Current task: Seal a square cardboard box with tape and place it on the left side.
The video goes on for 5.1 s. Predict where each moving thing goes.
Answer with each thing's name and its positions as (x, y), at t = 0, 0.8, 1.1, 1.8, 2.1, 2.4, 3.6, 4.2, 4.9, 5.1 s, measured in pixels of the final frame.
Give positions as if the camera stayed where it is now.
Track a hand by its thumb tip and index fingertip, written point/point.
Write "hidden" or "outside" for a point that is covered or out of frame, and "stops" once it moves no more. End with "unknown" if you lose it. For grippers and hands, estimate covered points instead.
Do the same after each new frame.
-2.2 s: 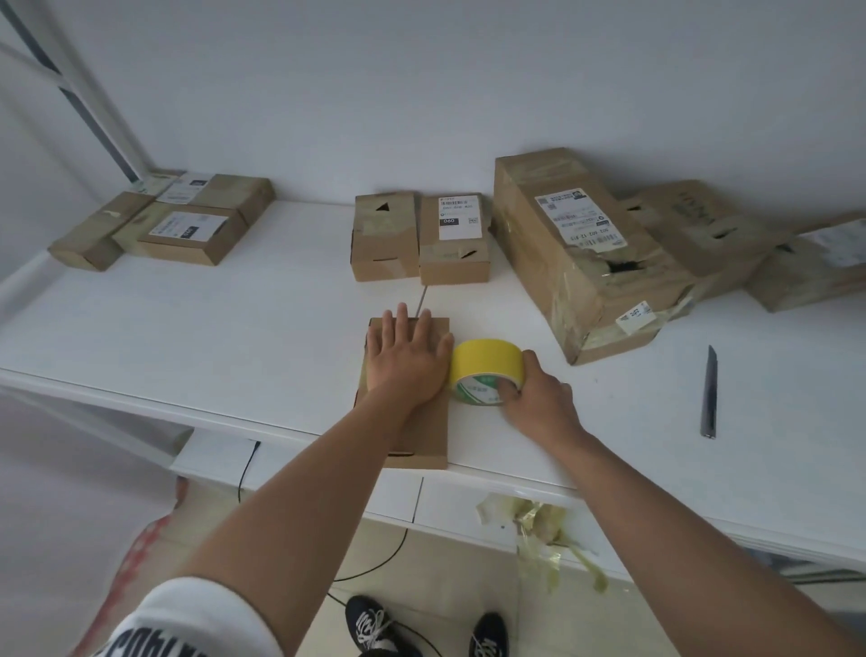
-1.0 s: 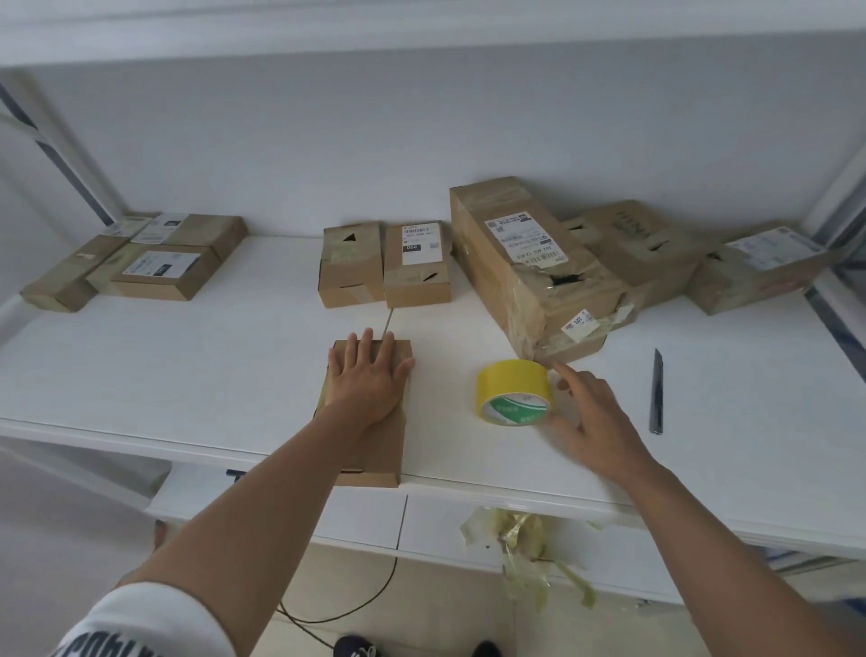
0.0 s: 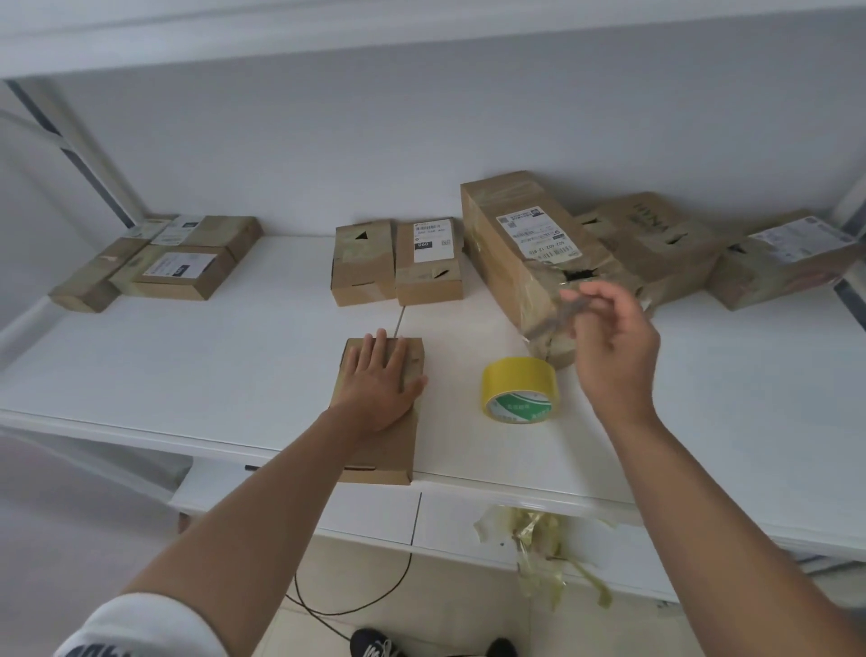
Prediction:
small flat cardboard box: (376, 410) (376, 410) (376, 410) (376, 410) (376, 410) (376, 410) (376, 410) (351, 409) stops
metal utility knife: (566, 314) (458, 299) (450, 315) (433, 340) (433, 341) (440, 330) (454, 330) stops
left hand: (420, 372)/(400, 334) (402, 361)/(398, 335) (402, 361)/(394, 334) (401, 362)/(394, 334) (401, 362)/(394, 334) (401, 362)/(393, 334) (399, 360)/(393, 333) (386, 379)/(372, 346) (391, 392)/(374, 348) (394, 390)/(377, 348)
right hand: (582, 310)/(577, 287) (452, 298)/(443, 306) (444, 312)/(438, 328) (429, 337)/(425, 354) (426, 339)/(424, 355) (433, 332)/(429, 347) (425, 375)/(441, 381) (435, 381)/(441, 389) (432, 393)/(445, 381) (419, 379)/(438, 367)

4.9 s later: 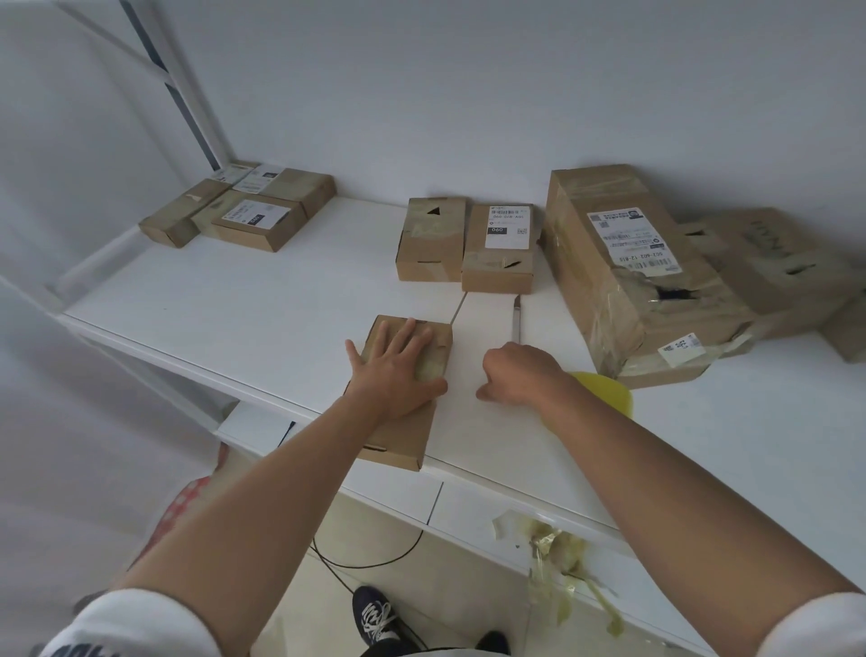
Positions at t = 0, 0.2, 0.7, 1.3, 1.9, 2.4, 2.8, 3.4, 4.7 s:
small flat cardboard box: (398, 393) (398, 392) (400, 391) (404, 378) (355, 377) (215, 359) (196, 327) (164, 255) (208, 252)
left hand: (442, 380)/(431, 331) (446, 378)/(434, 332) (409, 354)/(376, 354) (414, 372)/(380, 318) (327, 352)/(320, 319) (157, 316)/(193, 324) (154, 293)/(171, 293) (176, 274)/(173, 246) (174, 267)/(175, 251)
right hand: (483, 389)/(500, 379) (473, 372)/(495, 364) (424, 363)/(446, 372) (414, 354)/(446, 338) (366, 347)/(392, 336) (234, 299)/(256, 322) (239, 274)/(209, 305) (237, 215)/(233, 245) (233, 260)/(242, 264)

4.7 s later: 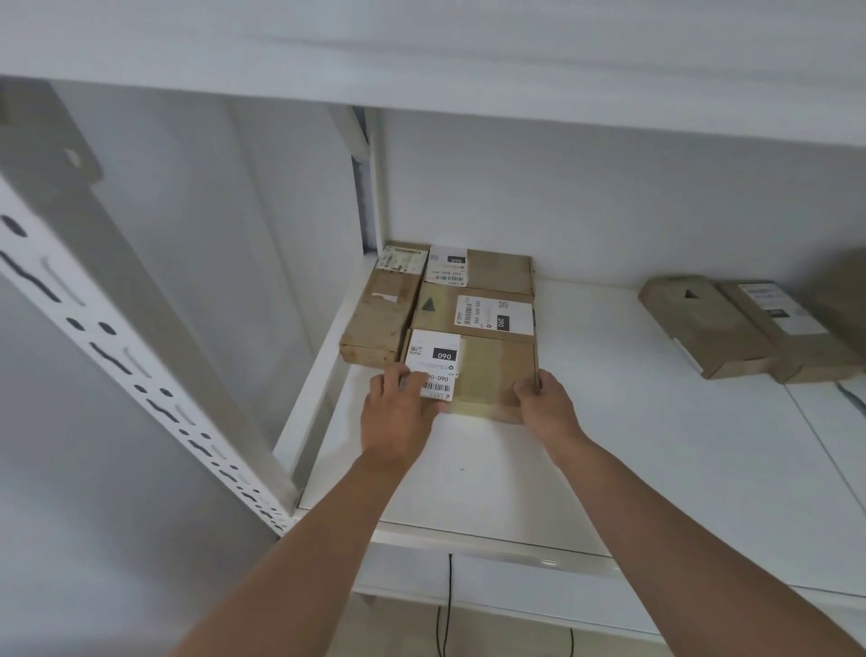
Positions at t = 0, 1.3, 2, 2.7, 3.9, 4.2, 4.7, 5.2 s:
small flat cardboard box: (471, 375) (537, 387) stops
small cardboard box with white label: (792, 329) (792, 329) (800, 332) (787, 375) (832, 416) (859, 440) (865, 461) (865, 461)
left hand: (438, 404)/(421, 379) outside outside/(852, 346) outside/(813, 406) outside/(841, 444) outside outside outside
right hand: (521, 383)/(520, 385) outside outside outside outside outside outside outside

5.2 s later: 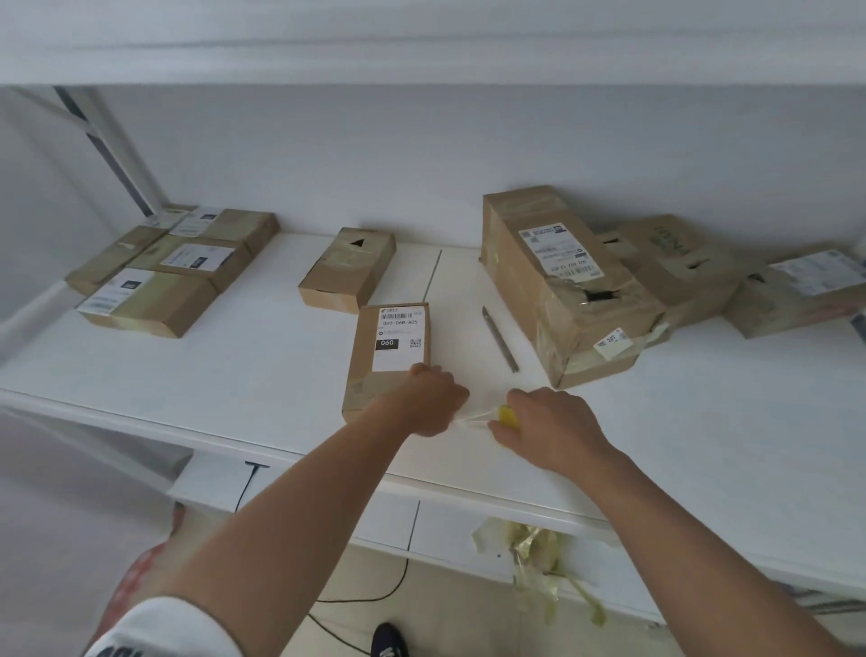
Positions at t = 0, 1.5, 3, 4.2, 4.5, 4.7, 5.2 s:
yellow tape roll: (525, 421) (484, 360) (452, 386) (448, 376) (443, 375) (445, 372) (439, 383)
left hand: (446, 403)/(449, 401) (395, 365)/(397, 351) (364, 397)/(356, 397) (346, 385)/(345, 385) (353, 371)/(337, 381) (349, 375)/(341, 386) (350, 381)/(344, 360)
right hand: (491, 414)/(516, 407) (461, 348)/(496, 355) (425, 377)/(477, 375) (435, 373)/(463, 373) (430, 367)/(461, 371) (430, 365)/(462, 368) (429, 377)/(458, 379)

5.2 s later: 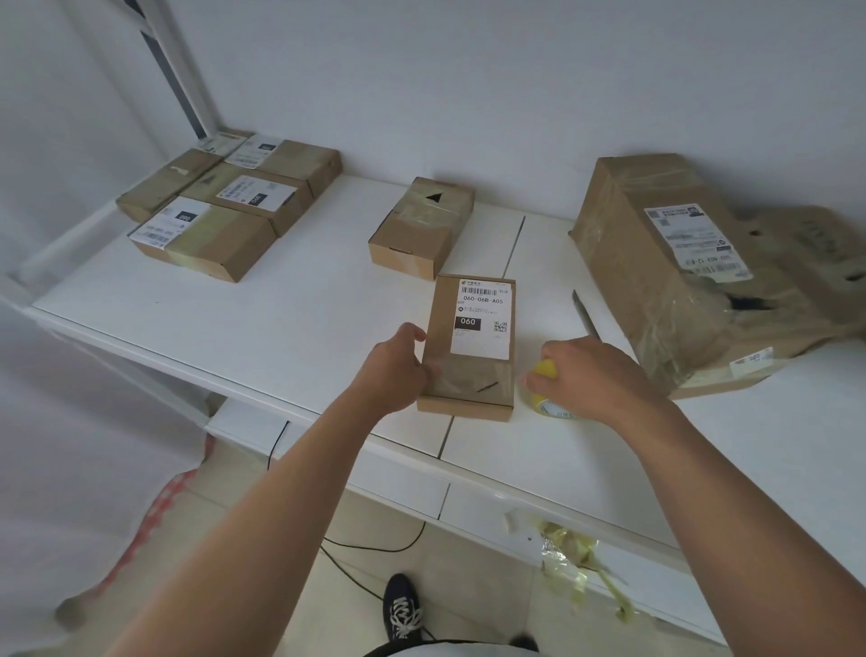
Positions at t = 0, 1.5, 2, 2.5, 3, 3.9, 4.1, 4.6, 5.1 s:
yellow tape roll: (555, 387) (555, 391) (559, 390) (567, 389) (564, 390) (566, 389) (567, 389) (567, 390) (574, 390)
left hand: (431, 361)/(422, 335) (437, 339)/(430, 319) (509, 340)/(489, 306) (433, 327)/(435, 321) (439, 361)/(440, 326) (466, 353)/(441, 327) (483, 366)/(441, 326) (514, 382)/(439, 326) (510, 362)/(462, 316)
right hand: (525, 371)/(560, 378) (519, 371)/(544, 366) (529, 358)/(549, 362) (548, 351)/(564, 367) (546, 353)/(561, 365) (548, 352)/(563, 365) (547, 352)/(562, 366) (550, 353)/(565, 367) (552, 356)/(572, 361)

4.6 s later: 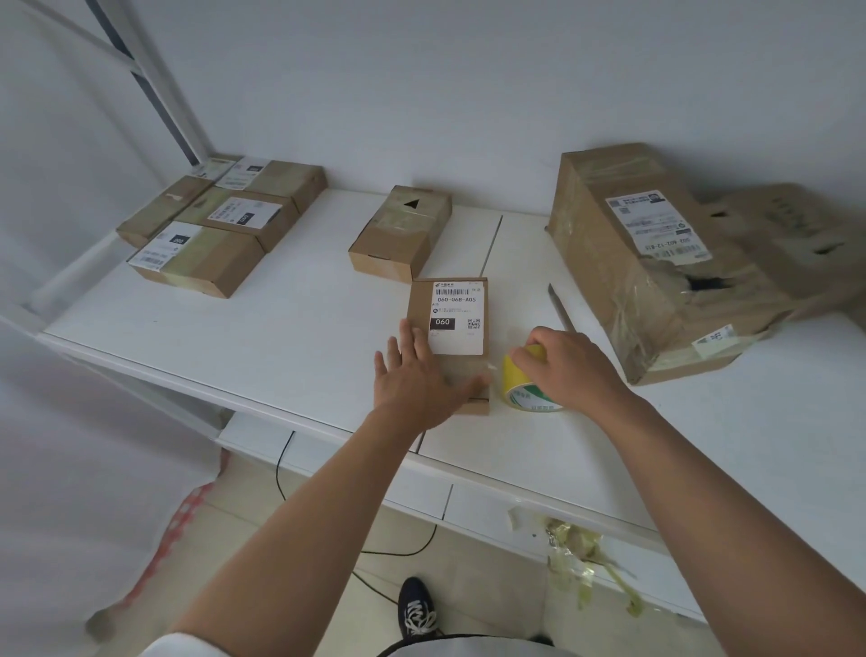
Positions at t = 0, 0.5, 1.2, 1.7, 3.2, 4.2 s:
yellow tape roll: (534, 379) (541, 379) (544, 382) (543, 383) (549, 380) (436, 324)
small cardboard box with white label: (447, 345) (450, 346) (448, 347) (449, 346) (452, 345) (407, 334)
left hand: (485, 375)/(413, 326) (479, 356)/(435, 316) (490, 334)/(458, 318) (495, 331)/(461, 310) (499, 346)/(450, 306) (394, 316)/(418, 298)
right hand: (515, 345)/(533, 358) (517, 347)/(538, 351) (521, 357)/(534, 354) (525, 357)/(540, 356) (574, 394)/(566, 348) (433, 349)/(427, 335)

